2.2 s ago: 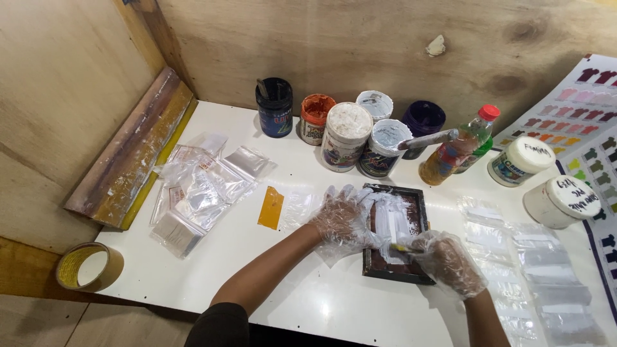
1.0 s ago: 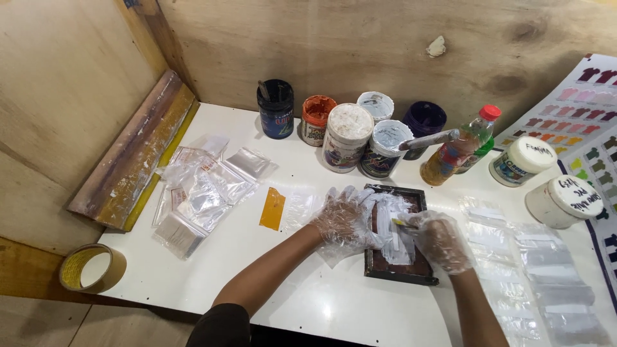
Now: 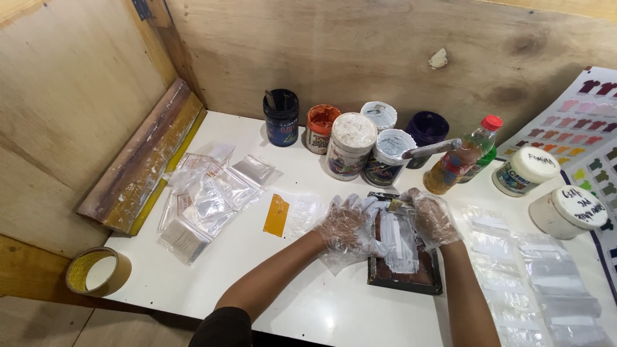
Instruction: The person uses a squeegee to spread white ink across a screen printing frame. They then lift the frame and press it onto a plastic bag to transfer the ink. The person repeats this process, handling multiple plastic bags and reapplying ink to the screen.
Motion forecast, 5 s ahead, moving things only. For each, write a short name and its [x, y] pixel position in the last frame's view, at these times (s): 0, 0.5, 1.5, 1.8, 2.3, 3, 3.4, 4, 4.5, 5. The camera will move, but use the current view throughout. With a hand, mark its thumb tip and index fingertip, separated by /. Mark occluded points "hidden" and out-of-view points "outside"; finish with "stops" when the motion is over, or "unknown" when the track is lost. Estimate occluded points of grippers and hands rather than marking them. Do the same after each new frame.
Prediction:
small dark screen printing frame: [403, 243] [402, 242] [402, 240] [403, 241] [406, 239] [418, 235] [452, 232] [451, 234] stops
left hand: [386, 256]/[382, 203] [387, 254]/[381, 202] [319, 211]/[320, 180] [307, 220]/[303, 209] [303, 217]/[296, 208] [302, 215]/[298, 207] [302, 215]/[294, 207] [294, 198]/[290, 182] [298, 219]/[302, 192] [309, 225]/[294, 188]
right hand: [396, 205]/[396, 201] [419, 207]/[420, 194] [425, 224]/[430, 215] [426, 226]/[430, 214] [426, 227]/[429, 216] [428, 215]/[435, 219] [460, 220]/[463, 219] [459, 223]/[463, 224] [461, 240]/[466, 242] [458, 218]/[463, 223]

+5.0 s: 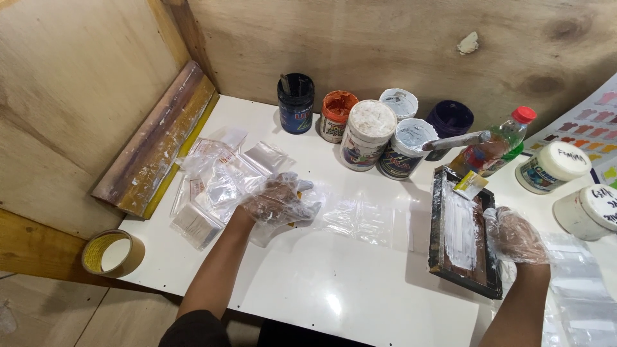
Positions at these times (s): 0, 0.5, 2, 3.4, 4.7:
small dark screen printing frame: [464, 232] [447, 232] [377, 228] stops
long ink spatula: [455, 142] [455, 142] [455, 142] [434, 129] [499, 175]
left hand: [321, 217]/[307, 179] [293, 212]/[304, 205] [356, 246]/[359, 196] [354, 247]/[353, 205] [352, 250]/[351, 203]
right hand: [476, 216]/[482, 221] [469, 213]/[474, 221] [410, 210]/[416, 216] [445, 115]/[459, 93] [558, 167]/[558, 156]

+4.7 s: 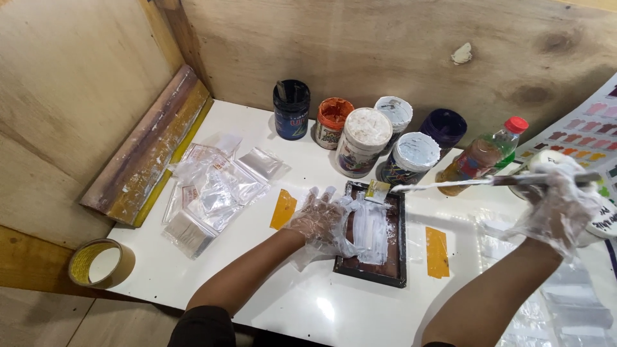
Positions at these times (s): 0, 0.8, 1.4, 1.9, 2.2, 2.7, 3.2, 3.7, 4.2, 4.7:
long ink spatula: [494, 180] [422, 184] [437, 195] [441, 195] [432, 193] [436, 194] [439, 196] [432, 196] [437, 197] [440, 196]
left hand: [350, 255]/[348, 208] [350, 255]/[346, 208] [352, 256]/[350, 205] [353, 238]/[347, 205] [349, 256]/[348, 208] [348, 253]/[344, 208] [349, 255]/[344, 208] stops
right hand: [551, 173]/[551, 162] [455, 162]/[469, 160] [476, 180]/[491, 175] [480, 179]/[491, 175] [475, 179]/[484, 170] [482, 182]/[489, 171] [485, 177]/[488, 171] [471, 179]/[473, 173] [479, 178]/[481, 172] [485, 180]/[487, 175]

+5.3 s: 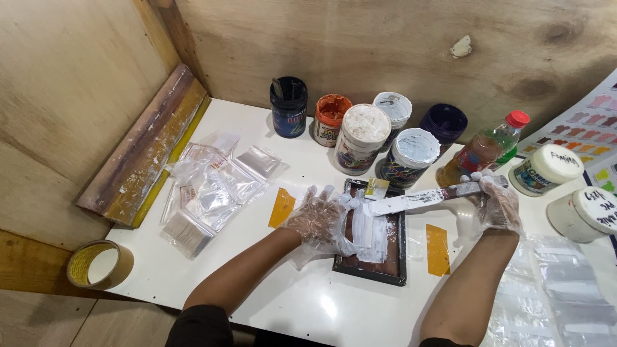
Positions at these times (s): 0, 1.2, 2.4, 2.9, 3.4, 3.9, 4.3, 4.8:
small yellow squeegee: [377, 188] [377, 188] [374, 186] [368, 191] [370, 204] [371, 243] [371, 252] [381, 204]
long ink spatula: [441, 195] [506, 158] [468, 149] stops
left hand: [353, 255]/[349, 205] [353, 251]/[353, 202] [340, 244]/[352, 210] [343, 240]/[352, 208] [339, 242]/[348, 208] [349, 247]/[351, 205] [355, 253]/[353, 201] [346, 244]/[353, 206]
right hand: [478, 178]/[482, 169] [544, 171]/[559, 164] [382, 187]/[384, 190] [376, 197]/[376, 190] [372, 223]/[373, 217] [369, 252]/[375, 250] [383, 256]/[377, 252] [381, 209]/[383, 200]

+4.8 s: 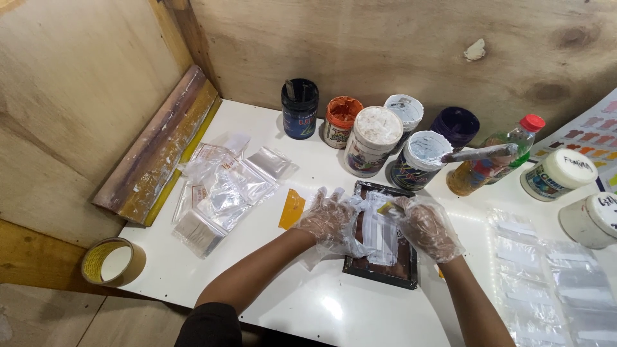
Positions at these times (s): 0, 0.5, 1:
small yellow squeegee: [388, 208] [384, 188] [385, 189]
right hand: [388, 213]/[390, 204] [391, 185]/[392, 172] [403, 236]/[419, 229]

